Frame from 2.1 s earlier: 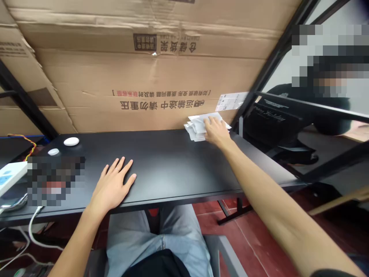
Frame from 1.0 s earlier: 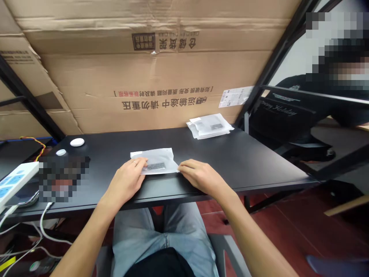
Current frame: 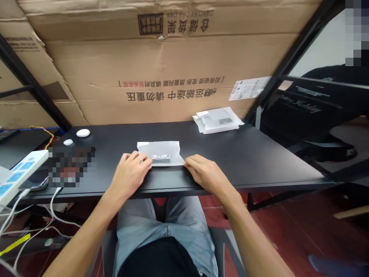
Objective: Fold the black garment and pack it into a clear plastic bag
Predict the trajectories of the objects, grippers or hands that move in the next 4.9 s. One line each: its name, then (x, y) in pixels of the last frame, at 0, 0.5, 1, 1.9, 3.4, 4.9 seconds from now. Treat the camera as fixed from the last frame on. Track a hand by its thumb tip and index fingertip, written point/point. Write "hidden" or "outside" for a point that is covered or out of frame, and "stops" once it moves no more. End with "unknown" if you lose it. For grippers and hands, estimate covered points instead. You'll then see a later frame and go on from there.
frosted plastic bag: (160, 153) (164, 154) (169, 149) (139, 141) (114, 132) (114, 132)
black garment: hidden hidden (158, 160) (176, 165) (182, 159) (161, 157)
left hand: (149, 163)/(148, 166) (154, 166)/(153, 165) (155, 153)/(152, 153) (121, 141)/(117, 136) (182, 162)/(181, 160) (132, 153)/(136, 144)
right hand: (188, 164)/(186, 169) (193, 161)/(192, 164) (166, 162)/(156, 155) (192, 163)/(175, 165) (198, 147)/(195, 151) (188, 155)/(183, 146)

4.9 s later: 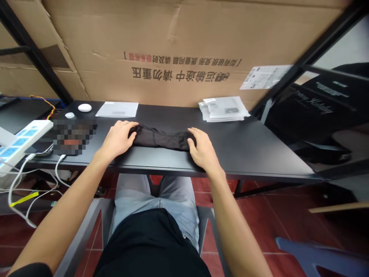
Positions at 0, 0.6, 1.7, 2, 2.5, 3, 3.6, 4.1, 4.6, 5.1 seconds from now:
black garment: (163, 138) (159, 137) (159, 148) (163, 149) (163, 149) (160, 145) (166, 152) stops
frosted plastic bag: (225, 108) (225, 108) (225, 108) (225, 108) (225, 108) (225, 108) (224, 104) (229, 91) (168, 126) (167, 127)
left hand: (135, 132)/(139, 124) (127, 128)/(128, 125) (145, 182)/(150, 180) (139, 131)/(141, 127) (149, 120)/(151, 120) (150, 149)/(151, 134) (147, 145)/(151, 131) (147, 145)/(152, 131) (154, 135)/(160, 132) (145, 134)/(156, 129)
right hand: (189, 139)/(186, 130) (198, 131)/(195, 128) (193, 157)/(193, 159) (192, 144)/(188, 139) (192, 122)/(189, 122) (173, 156)/(174, 136) (225, 117)/(225, 102) (243, 100)/(238, 100) (170, 132)/(170, 135) (194, 136)/(187, 139)

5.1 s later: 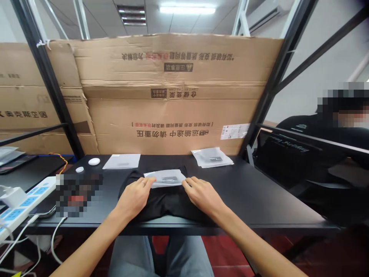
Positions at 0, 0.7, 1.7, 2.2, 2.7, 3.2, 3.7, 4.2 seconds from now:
frosted plastic bag: (165, 178) (161, 182) (167, 182) (164, 188) (164, 187) (164, 183) (158, 173) (121, 157)
black garment: hidden hidden hidden hidden hidden hidden (150, 187) (164, 182)
left hand: (146, 186)/(156, 180) (183, 189)/(182, 190) (145, 190)/(145, 193) (152, 201)/(150, 190) (152, 192)/(150, 195) (156, 181)/(153, 180) (144, 175)/(139, 179) (112, 156)/(109, 156)
right hand: (190, 186)/(185, 188) (191, 191)/(183, 188) (190, 187)/(186, 190) (192, 196)/(184, 194) (196, 252)/(191, 254) (159, 194)/(160, 191) (163, 190)/(155, 186) (177, 182)/(166, 180)

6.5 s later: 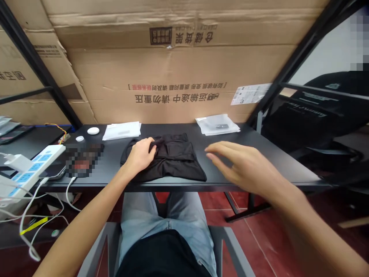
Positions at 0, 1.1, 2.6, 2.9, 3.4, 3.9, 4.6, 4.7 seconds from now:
black garment: (166, 148) (168, 153) (173, 161) (173, 158) (166, 155) (166, 155) (166, 158) (166, 158)
left hand: (154, 146)/(156, 144) (151, 155)/(154, 149) (133, 166)/(135, 166) (139, 154)/(143, 151) (149, 136)/(150, 136) (152, 155)/(150, 141) (149, 163)/(148, 147) (149, 163)/(148, 147)

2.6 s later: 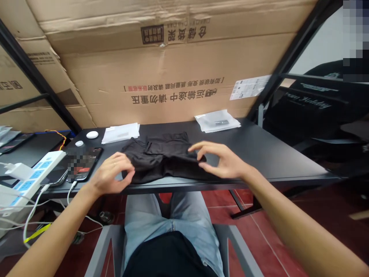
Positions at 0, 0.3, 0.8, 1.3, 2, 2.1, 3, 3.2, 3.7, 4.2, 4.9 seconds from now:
black garment: (164, 164) (165, 160) (163, 155) (162, 155) (163, 159) stops
frosted plastic bag: (217, 121) (217, 121) (217, 121) (217, 121) (213, 120) (212, 119) (168, 143) (171, 144) (169, 143) (170, 144) (170, 150)
left hand: (132, 168)/(133, 168) (137, 155)/(141, 152) (147, 136)/(149, 136) (151, 156)/(148, 142) (148, 164)/(147, 148) (148, 164)/(147, 148) (163, 152)/(163, 141) (166, 156)/(168, 146) (186, 158)/(187, 153) (189, 153)/(189, 156) (146, 159)/(145, 158)
right hand: (198, 162)/(198, 160) (194, 158)/(191, 156) (187, 128)/(186, 130) (173, 159)/(172, 143) (222, 129)/(219, 117) (223, 127)/(220, 119) (176, 151)/(173, 146) (186, 154)/(181, 145) (195, 154)/(191, 156) (194, 156)/(191, 158) (196, 154)/(195, 158)

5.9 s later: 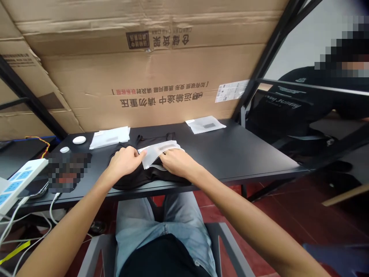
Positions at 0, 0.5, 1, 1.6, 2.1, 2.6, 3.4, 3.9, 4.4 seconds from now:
frosted plastic bag: (159, 152) (140, 140) (109, 135) stops
black garment: (159, 157) (149, 162) (168, 151) (168, 146) (176, 157) (169, 159) (151, 157) (153, 149) (143, 156)
left hand: (150, 152)/(140, 163) (126, 137)/(122, 137) (99, 132)/(92, 131) (164, 152)/(165, 133) (173, 165)/(173, 153) (160, 163)/(171, 151) (144, 155)/(132, 140) (132, 146)/(133, 143) (110, 155)/(112, 148)

